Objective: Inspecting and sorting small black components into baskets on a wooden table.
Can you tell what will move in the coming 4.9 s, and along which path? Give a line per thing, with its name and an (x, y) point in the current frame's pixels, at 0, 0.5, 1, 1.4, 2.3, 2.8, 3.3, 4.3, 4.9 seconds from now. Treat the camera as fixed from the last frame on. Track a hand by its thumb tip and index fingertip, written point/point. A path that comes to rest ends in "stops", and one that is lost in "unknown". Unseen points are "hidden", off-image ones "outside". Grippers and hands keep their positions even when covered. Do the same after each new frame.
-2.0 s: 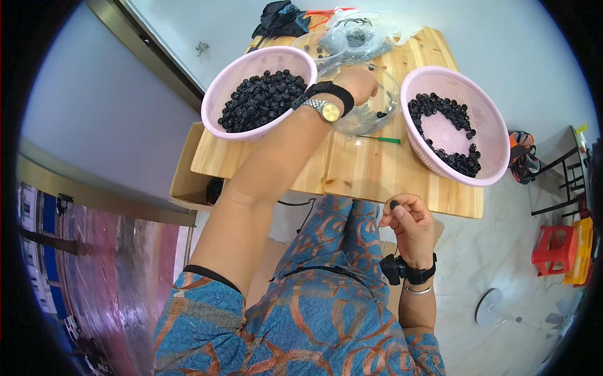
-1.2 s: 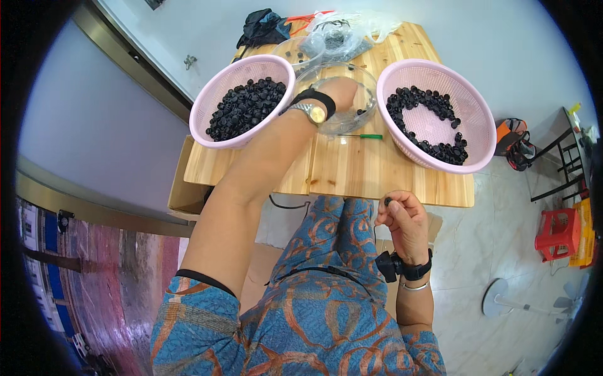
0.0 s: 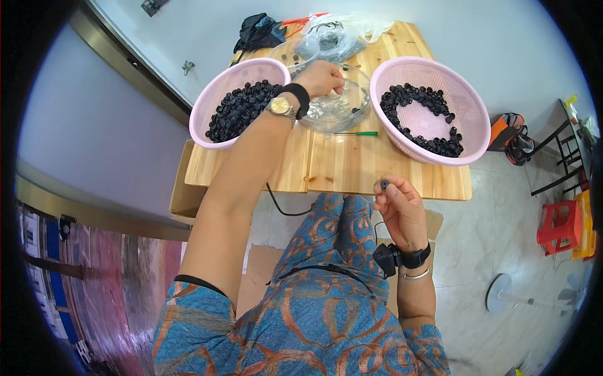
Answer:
small black plastic insert: (384, 184) (372, 150) (378, 152) (376, 168) (370, 177) (373, 180) (368, 190) (372, 188) (381, 187)
black plastic cap: hidden hidden hidden (326, 163) (330, 171) (331, 182) hidden hidden hidden
tiny metal spring: hidden hidden (366, 146) (368, 167) (367, 172) (365, 179) (367, 181) (372, 186) (380, 186)
left hand: (344, 82)/(342, 85) (336, 83)/(336, 86) (356, 141)/(355, 133) (362, 163)/(363, 154) (359, 170)/(362, 164) (356, 179)/(361, 172) (352, 187)/(352, 180) (330, 173)/(331, 164) (339, 166)/(336, 162)
right hand: (393, 186)/(385, 180) (384, 152)/(374, 148) (385, 157)/(379, 145) (382, 175)/(381, 158) (370, 181)/(375, 169) (372, 187)/(377, 172) (371, 195)/(374, 182) (373, 195)/(375, 183) (385, 192)/(385, 182)

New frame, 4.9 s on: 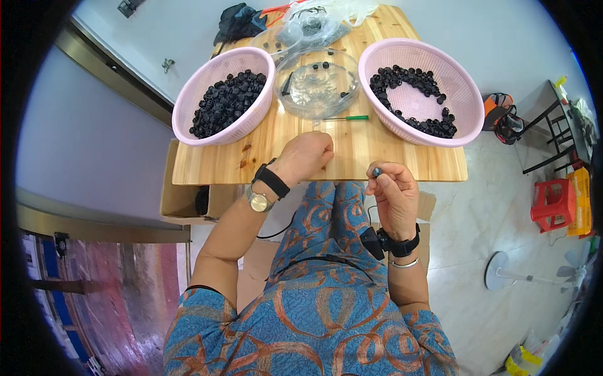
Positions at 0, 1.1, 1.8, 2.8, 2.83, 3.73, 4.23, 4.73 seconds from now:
small black plastic insert: (377, 172) (387, 195) (378, 190) (369, 189) (367, 189) (350, 189) (336, 186) (342, 186)
black plastic cap: hidden (345, 196) (335, 195) (326, 172) (327, 172) (333, 178) (328, 178) (334, 182)
tiny metal spring: (376, 171) (386, 197) (376, 190) (367, 189) (365, 189) hidden hidden hidden
left hand: (330, 153)/(327, 149) (379, 201)/(382, 190) (366, 194)/(370, 185) (322, 180)/(334, 162) (321, 179)/(333, 161) (322, 185)/(327, 168) (318, 185)/(322, 170) (325, 189)/(327, 177)
right hand: (381, 178)/(381, 167) (389, 202)/(386, 184) (377, 197)/(372, 184) (369, 198)/(370, 184) (366, 198)/(368, 184) (348, 197)/(356, 185) (338, 195)/(346, 184) (342, 195)/(352, 189)

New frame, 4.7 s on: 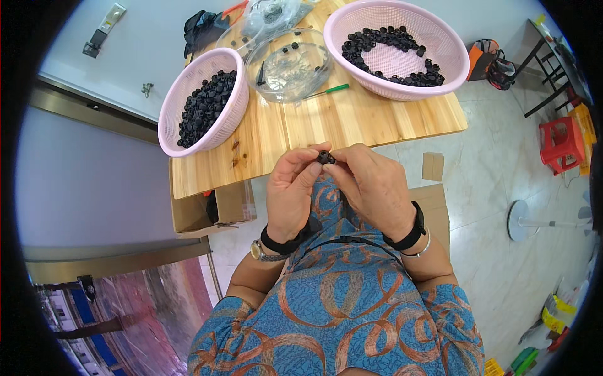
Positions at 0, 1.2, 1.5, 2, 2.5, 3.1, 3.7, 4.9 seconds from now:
small black plastic insert: (331, 160) (327, 158) (326, 157) (331, 160) (339, 175) (339, 162) (322, 161) hidden
black plastic cap: (323, 157) (321, 155) (320, 152) (327, 158) (336, 174) (337, 161) (320, 162) hidden
left hand: (316, 167)/(314, 154) (309, 164)/(312, 152) (309, 161)/(312, 150) (315, 166)/(316, 154) (322, 169)/(325, 166) (328, 168)/(330, 154) (306, 154)/(322, 157) (172, 95)/(168, 82)
right hand: (334, 169)/(342, 161) (329, 168)/(336, 155) (331, 168)/(335, 155) (337, 171)/(342, 156) (339, 189)/(340, 167) (338, 172)/(344, 158) (319, 172)/(324, 154) (327, 169)/(331, 160)

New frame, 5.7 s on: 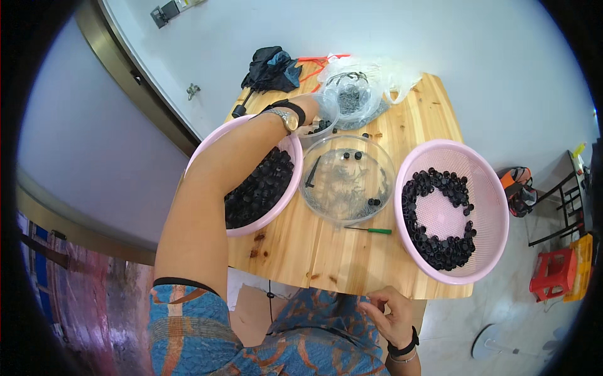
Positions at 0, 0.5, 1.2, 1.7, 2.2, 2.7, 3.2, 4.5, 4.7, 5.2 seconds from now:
small black plastic insert: hidden hidden (270, 263) (294, 299) (290, 294) (285, 286) (303, 276) (388, 311) (406, 313) (426, 318)
tiny metal spring: hidden hidden hidden hidden hidden (332, 169) (308, 273) (389, 311) (408, 314) (423, 317)
left hand: (309, 116)/(311, 116) (309, 118)/(306, 116) (261, 267)/(275, 253) (286, 300)/(293, 291) (282, 294)/(291, 288) (277, 286)/(284, 279) (293, 281)/(301, 268) (377, 312)/(387, 304) (392, 315)/(401, 305) (417, 314)/(421, 310)
right hand: (361, 305)/(371, 298) (363, 301)/(375, 293) (356, 195)/(358, 188) (355, 182)/(358, 175) (352, 180)/(352, 176) (335, 171)/(338, 170) (315, 272)/(312, 262) (386, 313)/(399, 305) (400, 316)/(414, 309) (415, 322)/(431, 311)

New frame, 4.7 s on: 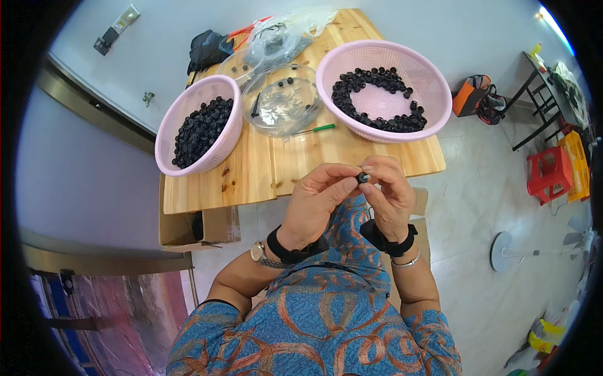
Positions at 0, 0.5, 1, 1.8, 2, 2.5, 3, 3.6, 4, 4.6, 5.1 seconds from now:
small black plastic insert: (363, 178) (390, 181) (409, 189) (420, 190) (423, 190) (406, 188) (358, 192) (341, 194) (345, 195) (346, 202) (339, 205)
black plastic cap: hidden hidden hidden hidden (389, 70) (380, 153) (342, 186) (333, 188) (339, 191) (340, 199) (334, 204)
tiny metal spring: (365, 178) (386, 180) (399, 184) (418, 189) (422, 190) (402, 186) (352, 191) hidden hidden hidden hidden
left hand: (347, 182)/(354, 171) (376, 177)/(380, 173) (368, 134)/(372, 129) (362, 80)/(361, 79) (387, 81)/(391, 76) (369, 159)/(378, 141) (328, 191)/(339, 175) (316, 188)/(331, 174) (326, 193)/(335, 178) (328, 202)/(337, 186) (324, 209)/(332, 193)
right hand: (361, 185)/(367, 168) (382, 190)/(391, 171) (406, 198)/(409, 182) (424, 196)/(420, 187) (427, 196)/(424, 185) (403, 199)/(408, 181) (355, 202)/(363, 185) (346, 204)/(355, 195) (348, 208)/(360, 200) (346, 214)/(361, 204) (341, 218)/(352, 211)

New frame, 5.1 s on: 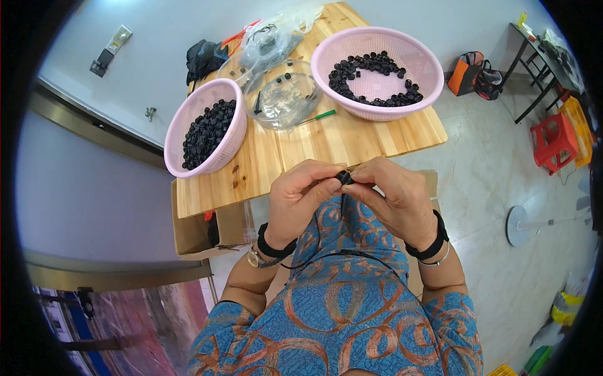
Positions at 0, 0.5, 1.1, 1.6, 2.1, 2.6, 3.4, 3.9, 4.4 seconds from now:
small black plastic insert: (348, 179) (345, 179) (349, 192) (336, 191) (324, 190) (306, 170) (305, 173) (274, 161) (181, 133)
black plastic cap: (343, 178) (341, 178) (346, 193) (346, 193) (323, 191) (305, 170) (304, 173) (271, 162) (179, 135)
left hand: (335, 185)/(340, 168) (334, 182)/(338, 169) (334, 190)/(345, 183) (336, 189)/(349, 185) (311, 185)/(332, 180) (289, 171)/(316, 162) (290, 179)/(307, 163) (255, 166)/(276, 154) (171, 134)/(182, 126)
right hand: (351, 190)/(361, 181) (349, 187)/(360, 178) (351, 204)/(345, 175) (353, 199)/(354, 188) (325, 206)/(333, 181) (299, 183)/(312, 168) (301, 183)/(314, 175) (301, 183)/(308, 168) (314, 185)/(321, 175)

